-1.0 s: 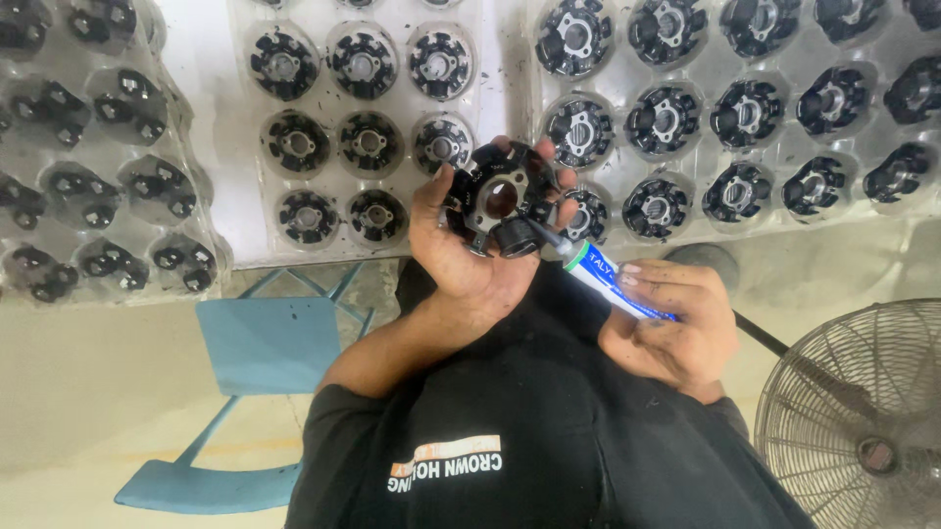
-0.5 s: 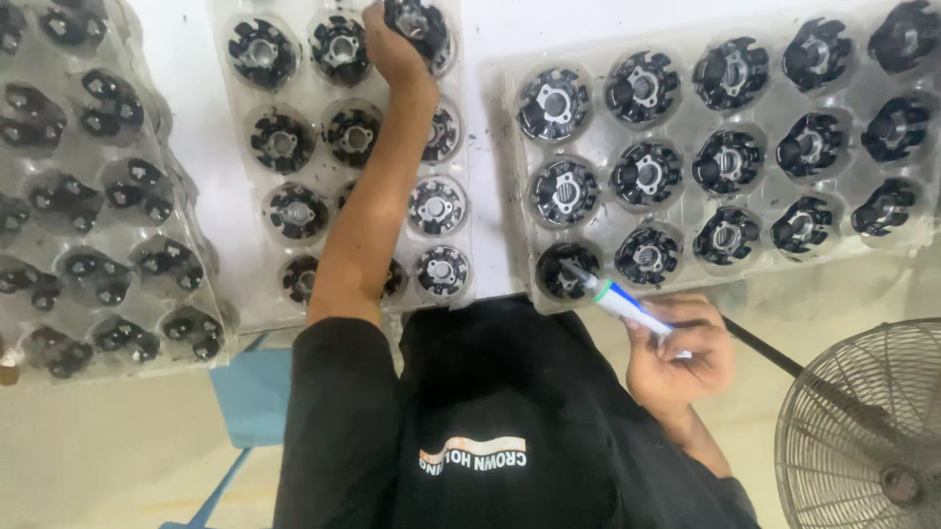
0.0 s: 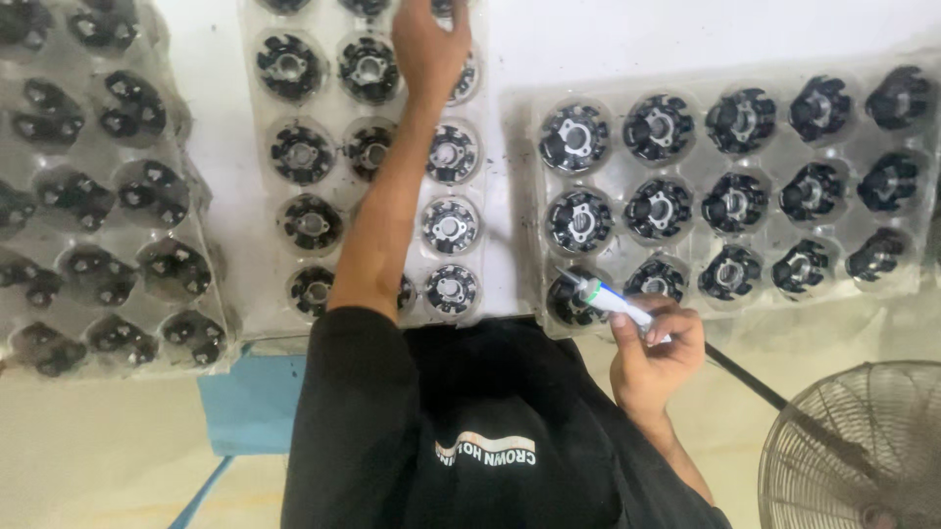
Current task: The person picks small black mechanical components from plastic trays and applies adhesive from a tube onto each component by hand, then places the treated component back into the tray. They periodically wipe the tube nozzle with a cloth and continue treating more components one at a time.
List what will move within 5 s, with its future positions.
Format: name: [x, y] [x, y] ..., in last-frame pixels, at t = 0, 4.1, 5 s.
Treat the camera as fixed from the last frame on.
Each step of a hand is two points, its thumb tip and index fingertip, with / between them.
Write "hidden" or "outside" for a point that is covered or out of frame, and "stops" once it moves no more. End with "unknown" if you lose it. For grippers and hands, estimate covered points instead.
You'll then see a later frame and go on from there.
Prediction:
white and blue adhesive tube: [616, 304] [156, 314] [156, 314]
clear plastic tray of round stators: [372, 150] [701, 202] [744, 223]
left hand: outside [490, 218]/[493, 190] [410, 240]/[396, 215]

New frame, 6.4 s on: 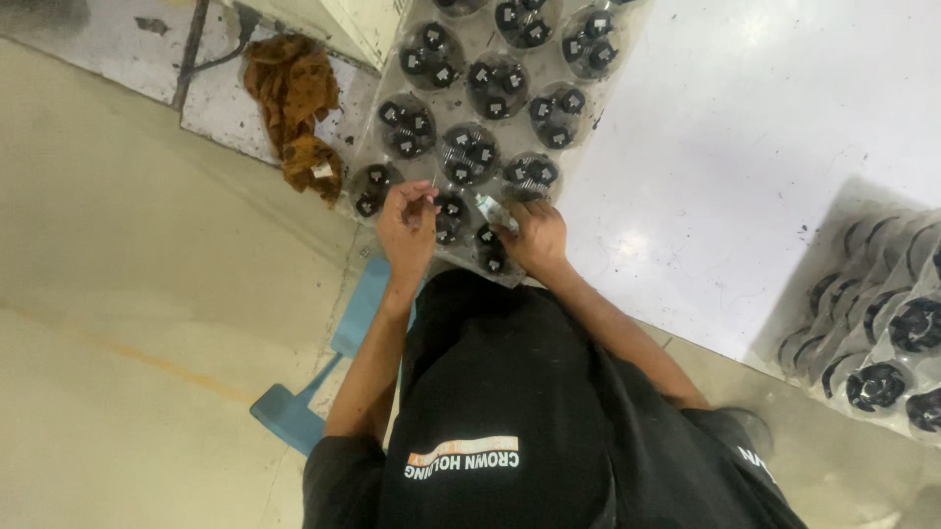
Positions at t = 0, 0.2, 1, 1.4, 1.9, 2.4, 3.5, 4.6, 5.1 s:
white and blue adhesive tube: [497, 213] [499, 213] [501, 216] [424, 209] [418, 247] [350, 213] [331, 223] [340, 228] [357, 226]
stained orange cloth: [296, 109] [296, 109] [305, 106] [308, 111] [317, 122] [315, 135] [299, 207] [279, 218] [301, 223]
left hand: [426, 198]/[424, 187] [402, 189]/[398, 176] [299, 101]/[300, 89] [302, 123]/[302, 104] [307, 118]/[315, 100] [294, 140]/[288, 120] [304, 198]/[297, 183] [276, 234]/[273, 216] [301, 244]/[297, 230]
right hand: [494, 228]/[504, 204] [497, 224]/[505, 200] [502, 222]/[517, 213] [434, 223]/[447, 209] [431, 258]/[443, 246] [367, 219]/[378, 208] [339, 223]/[344, 209] [383, 233]/[383, 219] [389, 221]/[398, 209]

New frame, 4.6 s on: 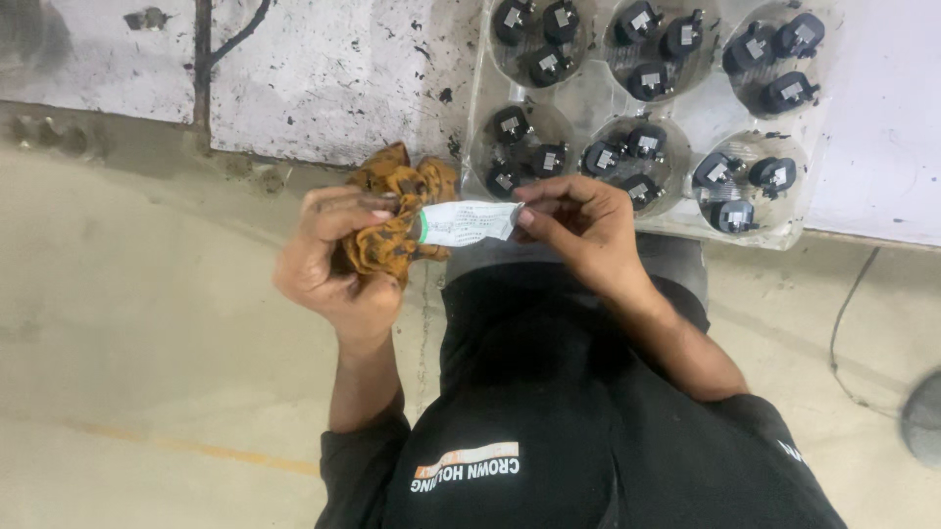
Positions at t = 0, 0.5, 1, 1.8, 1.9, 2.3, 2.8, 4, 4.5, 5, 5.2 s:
white and blue adhesive tube: [466, 223] [489, 215] [483, 261] [491, 262] [494, 268] [497, 268] [497, 271] [472, 276] [474, 274] [476, 284] [471, 285]
stained orange cloth: [393, 215] [430, 212] [423, 237] [425, 237] [435, 243] [434, 249] [442, 252] [407, 251] [422, 253] [409, 243] [405, 242]
left hand: [387, 248]/[379, 218] [430, 253]/[423, 228] [394, 255]/[403, 220] [411, 243]/[413, 218] [415, 248]/[419, 222] [419, 251]/[420, 227] [425, 251]/[425, 230] [403, 249]/[382, 233] [417, 242]/[394, 227] [378, 259]/[385, 241] [396, 242]/[387, 222]
right hand: [525, 218]/[518, 197] [526, 200]/[539, 176] [511, 288]/[499, 289] [510, 285]/[499, 288] [512, 295]/[499, 291] [517, 267]/[496, 287] [511, 308]/[504, 305] [505, 303]/[500, 309] [506, 274]/[516, 294] [520, 317]/[499, 318] [523, 335]/[506, 296]

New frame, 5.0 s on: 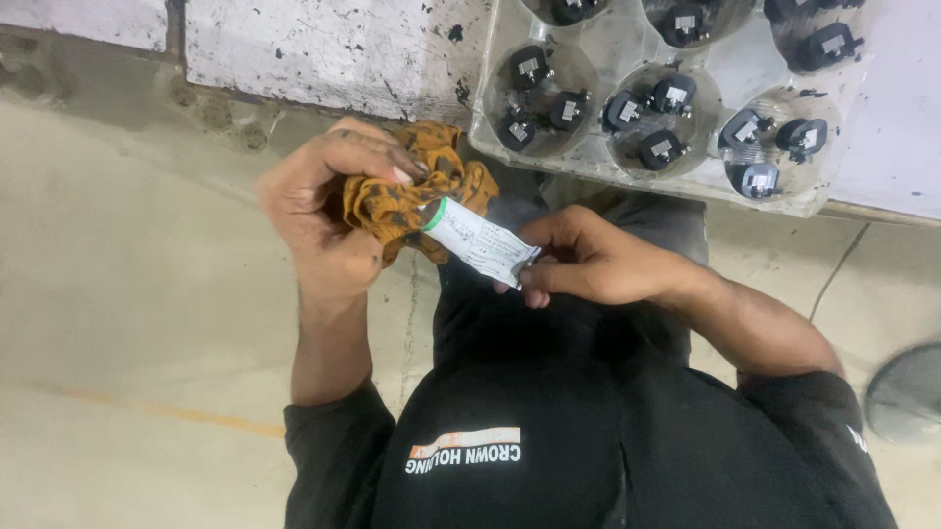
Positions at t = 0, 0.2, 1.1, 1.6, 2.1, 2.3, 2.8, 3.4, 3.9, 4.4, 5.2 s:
white and blue adhesive tube: [479, 244] [476, 243] [508, 238] [512, 250] [514, 242] [518, 254] [518, 250] [524, 245] [517, 244] [524, 274] [526, 238]
stained orange cloth: [413, 191] [411, 187] [450, 182] [457, 192] [463, 189] [458, 186] [470, 187] [471, 183] [469, 188] [481, 204] [484, 196]
left hand: [378, 208]/[387, 186] [400, 187]/[391, 163] [434, 195]/[441, 166] [440, 199]/[448, 181] [443, 200]/[457, 176] [463, 172]/[456, 161] [465, 167]/[467, 153] [464, 177]/[467, 163] [467, 173]/[467, 158] [485, 195]/[488, 169] [471, 254]/[461, 211]
right hand: [525, 280]/[502, 281] [531, 297]/[513, 256] [533, 278]/[553, 251] [556, 287]/[536, 290] [541, 282]/[531, 266] [538, 314]/[567, 273] [549, 302]/[557, 292] [556, 287]/[585, 270] [554, 295]/[567, 287] [535, 340]/[517, 334] [549, 251]/[527, 214]

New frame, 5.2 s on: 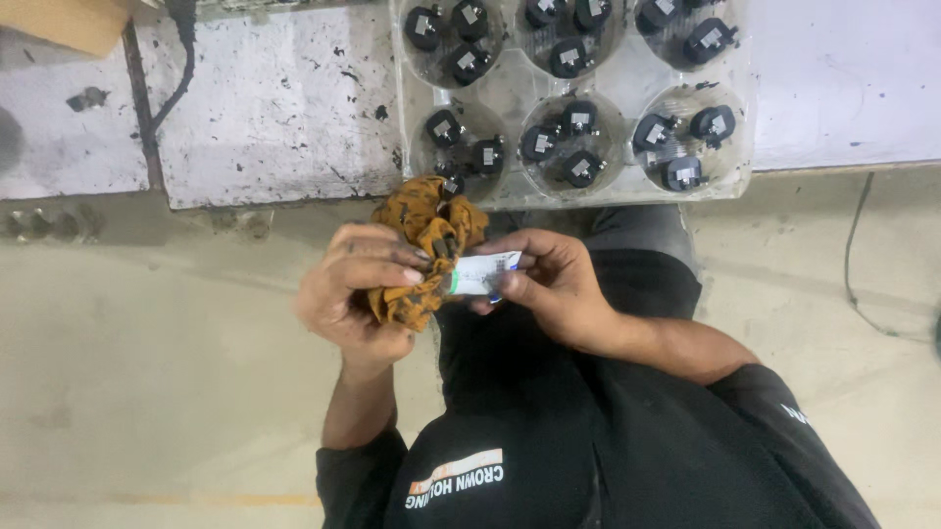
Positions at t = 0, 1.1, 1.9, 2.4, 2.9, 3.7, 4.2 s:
white and blue adhesive tube: [484, 273] [484, 269] [453, 276] [467, 279] [458, 278] [477, 271] [478, 271]
left hand: [421, 306]/[406, 269] [408, 285]/[402, 264] [397, 269]/[370, 263] [395, 268]/[372, 268] [397, 265]/[362, 265] [407, 260]/[380, 263] [407, 258]/[384, 263]
right hand: [506, 281]/[481, 251] [490, 277]/[492, 274] [482, 293]/[466, 275] [470, 312]/[491, 256] [474, 298]/[479, 278] [480, 292]/[493, 253] [479, 291]/[490, 254]

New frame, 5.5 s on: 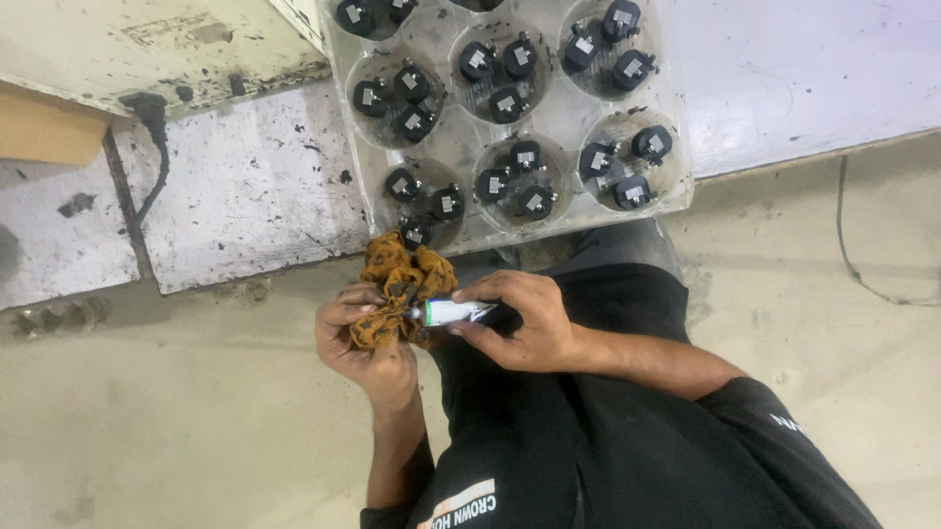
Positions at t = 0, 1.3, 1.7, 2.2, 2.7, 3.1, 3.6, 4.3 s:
white and blue adhesive tube: [456, 312] [455, 312] [455, 313] [457, 313] [457, 317] [455, 314] [482, 289] [592, 288]
stained orange cloth: [398, 292] [399, 291] [399, 292] [402, 291] [402, 293] [399, 294] [177, 257] [179, 192]
left hand: [388, 311]/[366, 316] [389, 313]/[363, 316] [388, 308]/[366, 315] [391, 311]/[368, 316] [391, 316]/[367, 320] [388, 311]/[358, 313] [153, 290]/[80, 289] [442, 98]/[450, 50]
right hand: [458, 331]/[465, 295] [456, 330]/[464, 299] [456, 331]/[463, 299] [460, 324]/[462, 318] [460, 333]/[471, 311] [457, 330]/[463, 299] [498, 301]/[487, 266] [587, 315]/[592, 268]

